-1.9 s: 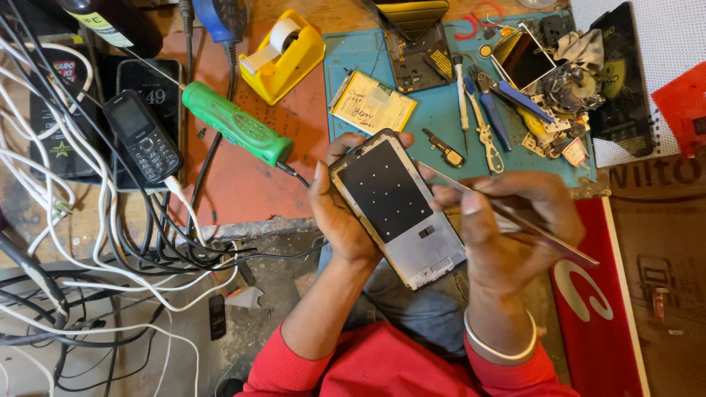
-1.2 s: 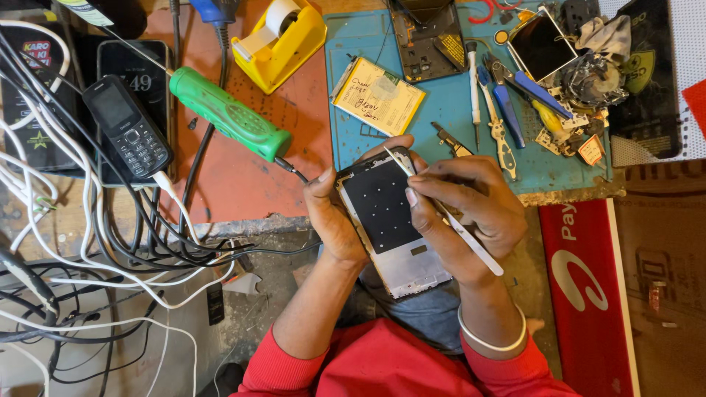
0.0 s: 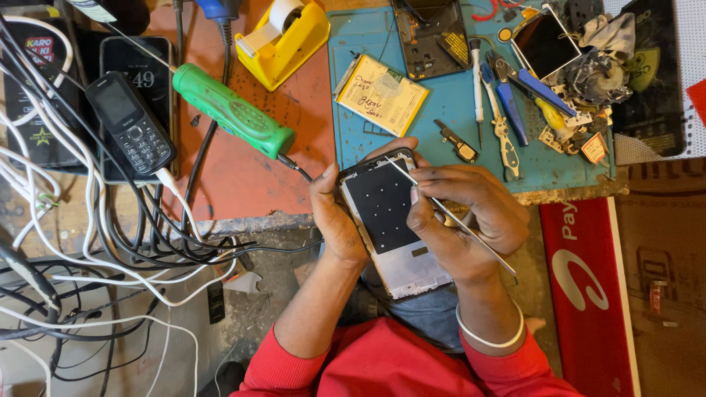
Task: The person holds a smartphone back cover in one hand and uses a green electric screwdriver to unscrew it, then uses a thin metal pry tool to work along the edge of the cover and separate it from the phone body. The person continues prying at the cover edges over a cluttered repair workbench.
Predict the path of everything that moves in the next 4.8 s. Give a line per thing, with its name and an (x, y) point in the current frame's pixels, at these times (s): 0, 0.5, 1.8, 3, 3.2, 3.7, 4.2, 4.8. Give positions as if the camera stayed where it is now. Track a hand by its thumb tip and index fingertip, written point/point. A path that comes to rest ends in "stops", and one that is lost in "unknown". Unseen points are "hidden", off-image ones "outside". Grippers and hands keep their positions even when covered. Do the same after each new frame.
opened smartphone frame: (395, 224) (396, 228) (358, 207) (362, 211) (363, 212) (370, 209) stops
thin metal pry tool: (450, 215) (461, 220) (432, 168) (425, 193) (431, 198) (469, 161) (475, 198) (475, 151)
left hand: (326, 164)/(406, 141) (327, 169)/(403, 143) (290, 151)/(358, 121) (291, 151)/(364, 128) (292, 157)/(370, 132) (319, 152)/(377, 133) (334, 148)/(390, 129) (330, 145)/(396, 136)
right hand: (405, 195)/(428, 184) (415, 192)/(437, 180) (389, 154)/(400, 137) (373, 168)/(384, 158) (376, 167)/(393, 156) (403, 150)/(417, 139) (417, 178)/(428, 171) (409, 146)/(427, 136)

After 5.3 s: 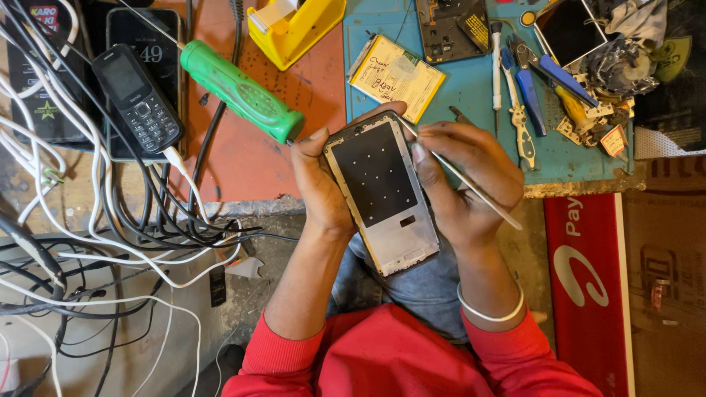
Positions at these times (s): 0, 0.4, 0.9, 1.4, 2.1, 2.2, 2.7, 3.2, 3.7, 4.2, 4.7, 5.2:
opened smartphone frame: (382, 194) (380, 195) (378, 202) (380, 203) (380, 213) (378, 210) (378, 208) (373, 202) (376, 209) (369, 215) stops
thin metal pry tool: (460, 175) (459, 170) (462, 177) (469, 172) (476, 176) (472, 182) (461, 187) (450, 205) (450, 193) (452, 191) (455, 196) (450, 199)
left hand: (316, 127)/(393, 107) (307, 132)/(396, 114) (307, 142)/(401, 131) (310, 140)/(404, 131) (317, 142)/(411, 144) (316, 142)/(408, 142) (314, 141)/(401, 137) (306, 145)/(394, 132) (308, 141)/(397, 138) (307, 142)/(399, 143) (309, 145)/(399, 145) (299, 145)/(393, 145)
right hand: (420, 149)/(430, 137) (432, 157)/(435, 141) (432, 163)/(432, 158) (439, 158)/(444, 151) (440, 165)/(444, 157) (437, 169)/(445, 158) (420, 176)/(432, 167) (412, 180)/(432, 167) (409, 184)/(429, 169) (417, 180)/(426, 173) (416, 189)/(427, 173) (411, 188)/(425, 175)

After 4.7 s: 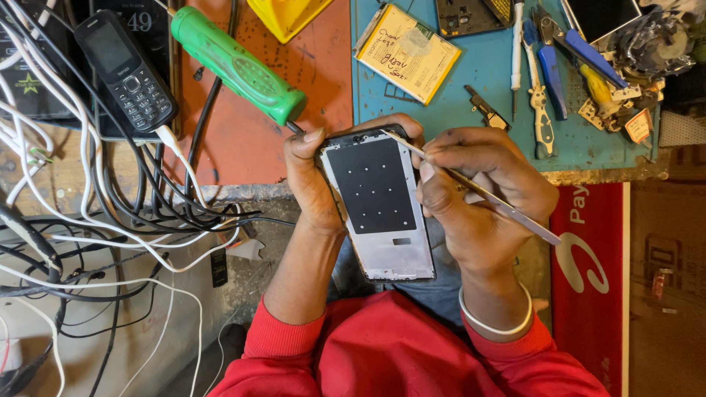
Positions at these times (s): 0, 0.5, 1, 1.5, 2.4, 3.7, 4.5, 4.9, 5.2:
opened smartphone frame: (377, 204) (376, 203) (379, 197) (380, 197) (375, 200) (387, 192) (414, 238) (406, 167) (405, 165)
thin metal pry tool: (471, 185) (466, 188) (457, 189) (450, 185) (479, 165) (529, 156) (544, 187) (588, 164) (532, 175)
left hand: (312, 126)/(409, 128) (301, 127)/(403, 128) (305, 122)/(402, 117) (305, 121)/(401, 118) (310, 113)/(409, 105) (365, 134)/(413, 145) (355, 182)/(437, 214) (396, 193)/(383, 126) (398, 189)/(380, 123)
right hand: (429, 176)/(441, 159) (423, 176)/(439, 162) (406, 175)/(425, 158) (404, 174)/(428, 154) (441, 155)/(455, 142) (481, 135)/(487, 114) (509, 187)/(535, 165) (549, 154)/(578, 124) (496, 182)/(517, 138)

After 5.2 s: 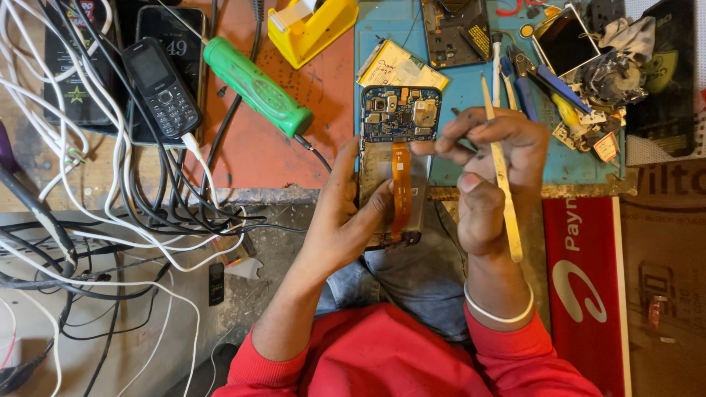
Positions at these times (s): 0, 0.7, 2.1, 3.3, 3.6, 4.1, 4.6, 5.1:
opened smartphone frame: (396, 167) (392, 160) (395, 164) (337, 149) (296, 148) (369, 221) (355, 229) (273, 214)
thin metal pry tool: (500, 168) (481, 149) (488, 142) (468, 119) (467, 158) (476, 193) (416, 196) (422, 170)
orange flex cable with small circuit board: (400, 193) (400, 185) (404, 196) (422, 45) (418, 34) stops
left hand: (390, 187)/(375, 131) (385, 194)/(399, 180) (388, 195)/(402, 183) (357, 170)/(305, 102) (280, 185)/(317, 99) (330, 220)/(405, 173) (307, 218)/(380, 198) (215, 233)/(285, 166)
right hand: (469, 173)/(488, 139) (448, 159)/(460, 116) (460, 142)/(445, 107) (434, 85)/(466, 89) (433, 130)/(453, 107) (452, 162)/(440, 145) (388, 182)/(388, 169) (391, 148)/(396, 136)

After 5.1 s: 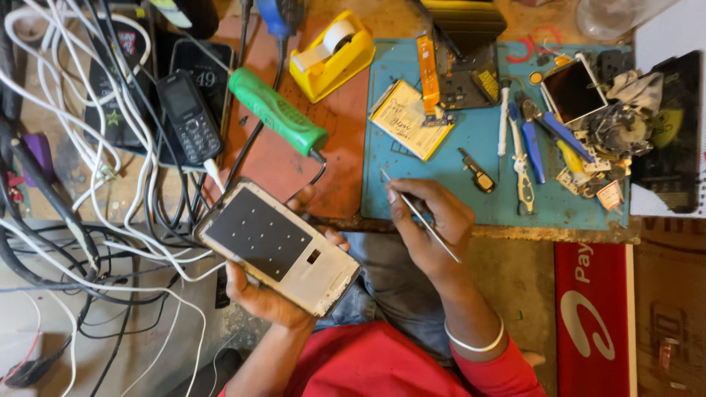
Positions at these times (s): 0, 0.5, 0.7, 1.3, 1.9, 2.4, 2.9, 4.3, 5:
opened smartphone frame: (278, 248) (226, 170) (213, 177) (228, 179) (270, 191) (293, 191) (348, 224) (368, 244) (366, 246)
thin metal pry tool: (420, 216) (451, 206) (443, 198) (431, 196) (429, 207) (404, 237) (445, 224) (399, 224) (397, 213)
left hand: (223, 264)/(293, 202) (169, 203)/(227, 144) (167, 203)/(230, 156) (181, 205)/(244, 149) (224, 205)/(265, 144) (225, 194)/(308, 147) (290, 204)/(376, 187) (325, 214)/(398, 238) (327, 215)/(397, 247)
right hand: (393, 193)/(398, 182) (435, 183)/(430, 158) (431, 181)/(422, 161) (418, 176)/(408, 164) (423, 188)/(425, 160) (387, 212)/(383, 202) (429, 204)/(421, 190) (377, 218)/(375, 199) (368, 206)/(370, 194)

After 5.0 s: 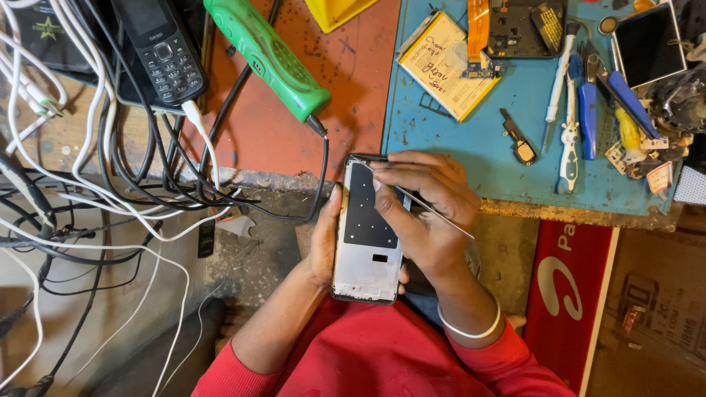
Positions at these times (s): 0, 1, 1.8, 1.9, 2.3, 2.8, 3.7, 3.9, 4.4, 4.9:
thin metal pry tool: (417, 200) (418, 210) (407, 212) (404, 211) (431, 205) (461, 176) (433, 180) (431, 168) (423, 176) (418, 195)
left hand: (325, 189)/(404, 230) (322, 189)/(402, 221) (322, 188)/(401, 222) (323, 187)/(401, 223) (324, 182)/(397, 209) (327, 193)/(398, 216) stops
right hand: (380, 187)/(386, 175) (371, 193)/(385, 181) (369, 194)/(378, 183) (370, 194)/(378, 183) (385, 184)/(396, 172) (400, 167)/(409, 156) (381, 164)/(389, 154) (375, 160)/(382, 155) (373, 167)/(379, 158) (367, 182)/(374, 176)

